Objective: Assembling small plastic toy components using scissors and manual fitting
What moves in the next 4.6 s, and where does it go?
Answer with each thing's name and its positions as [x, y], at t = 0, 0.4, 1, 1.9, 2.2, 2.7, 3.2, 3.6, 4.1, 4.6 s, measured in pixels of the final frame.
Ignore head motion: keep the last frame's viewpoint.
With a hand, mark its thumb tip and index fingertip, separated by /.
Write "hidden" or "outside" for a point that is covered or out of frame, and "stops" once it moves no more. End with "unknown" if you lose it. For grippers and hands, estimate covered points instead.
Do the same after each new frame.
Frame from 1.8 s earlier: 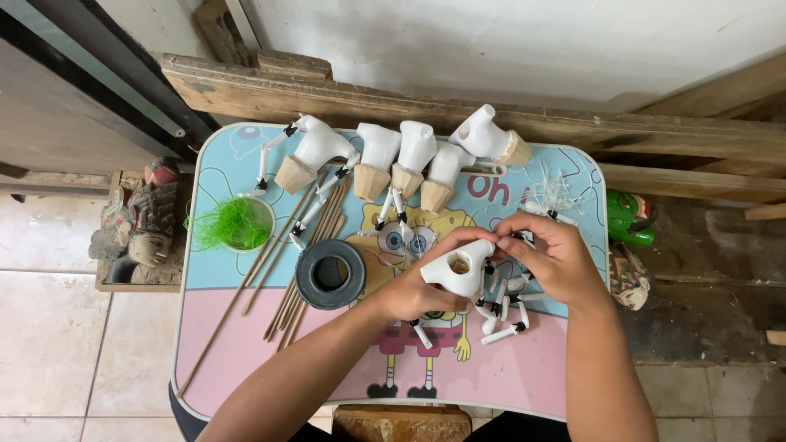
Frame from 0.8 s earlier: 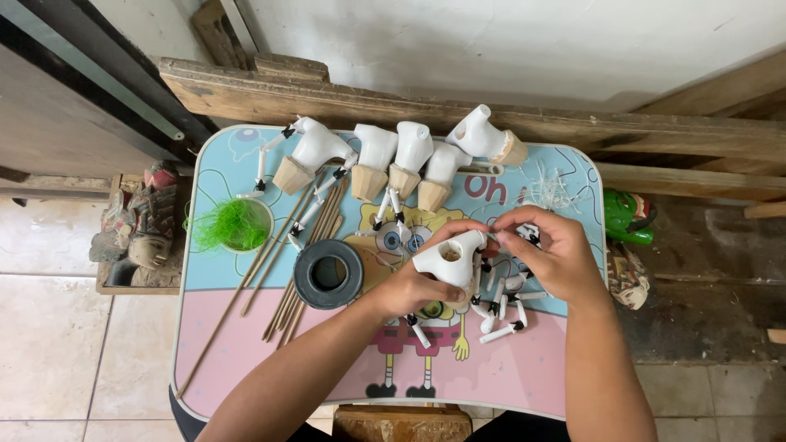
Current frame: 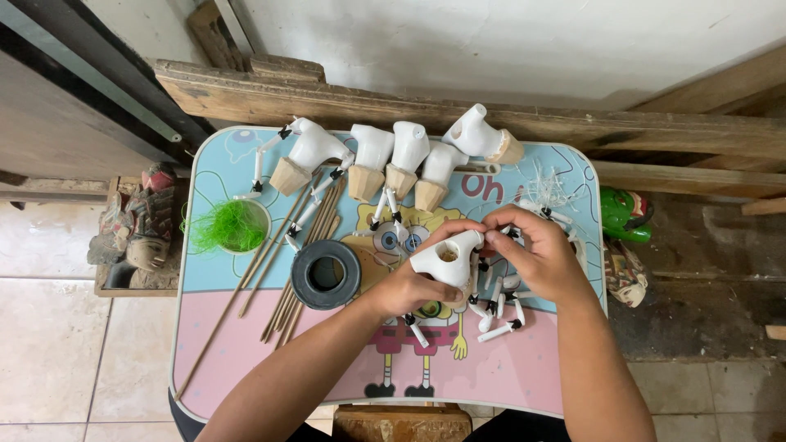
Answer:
left hand: [461, 298]/[481, 226] [463, 301]/[481, 233] [462, 298]/[477, 256] [465, 291]/[475, 273] [465, 290]/[477, 273] [460, 288]/[481, 258] [459, 286]/[485, 239] [454, 294]/[482, 220] [455, 296]/[485, 221] [456, 294]/[487, 214]
right hand: [493, 235]/[483, 232] [479, 246]/[476, 241] [462, 247]/[459, 255] [468, 246]/[474, 256] [468, 249]/[474, 255] [503, 240]/[495, 228] [494, 239]/[491, 234] [492, 235]/[485, 231] [492, 235]/[485, 232] [500, 235]/[497, 226]

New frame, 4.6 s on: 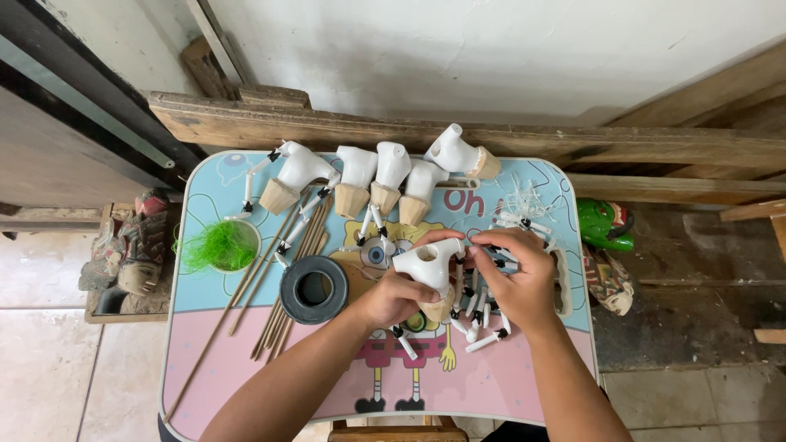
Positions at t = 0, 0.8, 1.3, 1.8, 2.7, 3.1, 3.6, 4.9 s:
left hand: [436, 302]/[463, 225] [434, 305]/[464, 230] [432, 302]/[462, 229] [432, 301]/[462, 227] [434, 303]/[461, 230] [435, 309]/[462, 238] stops

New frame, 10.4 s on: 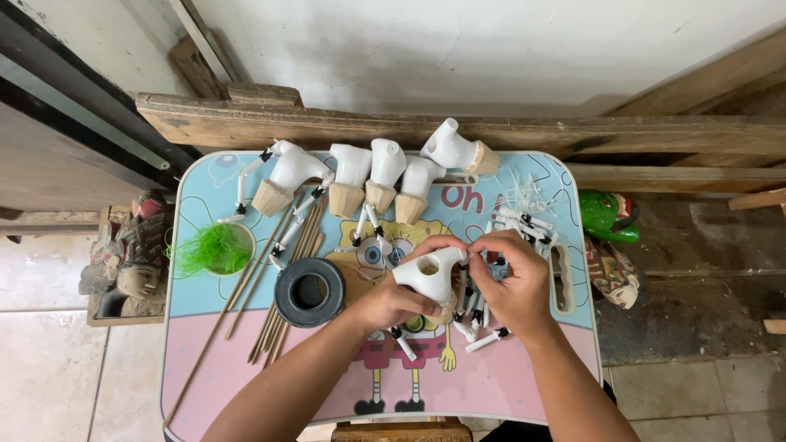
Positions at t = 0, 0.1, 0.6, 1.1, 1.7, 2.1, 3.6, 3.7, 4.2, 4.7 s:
white puppet torso with wooden base and jointed arm: [429, 277] [430, 278] [431, 275] [431, 277] [424, 272] [425, 272] [433, 304] [431, 304] [429, 312] [427, 309]
left hand: [434, 314]/[459, 246] [435, 314]/[457, 245] [459, 314]/[467, 234] [458, 317]/[459, 239] [437, 308]/[455, 233] [429, 304]/[451, 235] [421, 349]/[483, 295] [419, 349]/[482, 299] [410, 362]/[478, 310] [412, 356]/[475, 302]
right hand: [472, 249]/[470, 247] [474, 250]/[469, 248] [462, 271]/[463, 240] [464, 273]/[463, 236] [482, 247]/[474, 235] [525, 223]/[522, 215] [455, 247]/[456, 239] [453, 248]/[453, 239] [434, 244]/[432, 236] [423, 242]/[422, 233]

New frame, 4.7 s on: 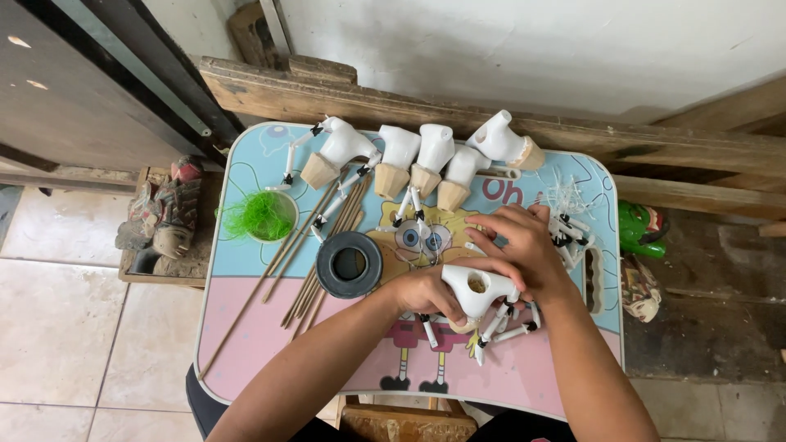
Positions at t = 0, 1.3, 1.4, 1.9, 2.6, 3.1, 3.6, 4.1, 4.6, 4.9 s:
white puppet torso with wooden base and jointed arm: [475, 292] [390, 203] [386, 199] [386, 205] [366, 199] [364, 199] [366, 200] [359, 198] stops
white jointed puppet arm with black joints: [426, 323] [426, 323] [426, 323] [426, 323] [421, 302] stops
left hand: [457, 335]/[524, 289] [377, 219]/[420, 158] [374, 213]/[413, 159] [374, 225]/[418, 170] [348, 218]/[387, 158] [346, 218]/[385, 158] [348, 222]/[390, 159] [337, 223]/[389, 146] [336, 220]/[388, 141] [332, 226]/[385, 144]
right hand: [466, 230]/[467, 220] [477, 229]/[475, 228] [470, 237]/[470, 234] [437, 274]/[431, 266] [436, 273]/[429, 278] [439, 261]/[439, 249] [469, 232]/[468, 231] [453, 244]/[449, 232] [438, 244]/[427, 222] [434, 228]/[406, 217]

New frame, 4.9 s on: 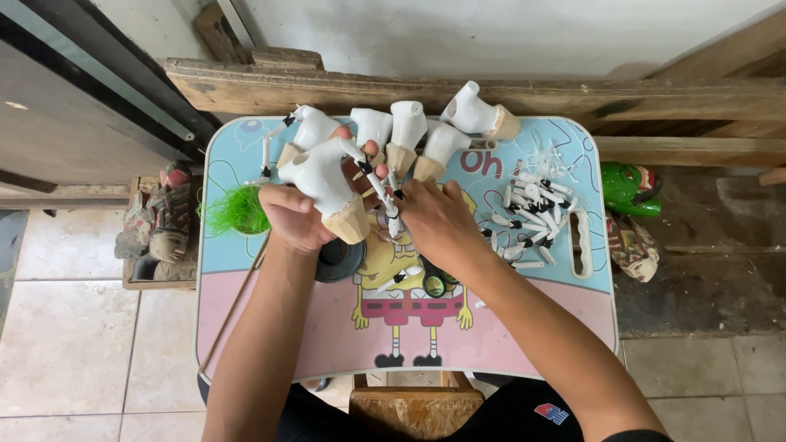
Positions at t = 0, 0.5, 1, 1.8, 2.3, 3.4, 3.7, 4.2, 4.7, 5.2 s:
white puppet torso with wooden base and jointed arm: [325, 182] [325, 180] [325, 178] [326, 180] [326, 179] [324, 179] [325, 179] [321, 180] [364, 187] [347, 175]
white jointed puppet arm with black joints: [397, 193] [396, 187] [464, 145] [454, 128] stops
short thin white string: hidden hidden [418, 218] [418, 218] [418, 218] hidden hidden hidden [440, 211] [523, 219]
left hand: [304, 211]/[348, 124] [303, 210]/[350, 126] [303, 209]/[347, 125] [303, 209]/[350, 125] [305, 208]/[351, 122] [303, 208]/[349, 124] [305, 209]/[348, 123] [304, 213]/[347, 126] [354, 207]/[397, 134] [332, 196]/[376, 119]
right hand: [413, 206]/[383, 198] [418, 211]/[392, 201] [486, 208]/[450, 160] [484, 168]/[453, 133] [479, 180]/[465, 161] [418, 207]/[418, 203] [422, 213]/[421, 211] [415, 216]/[417, 213] [441, 205]/[440, 200] [538, 191]/[529, 188]

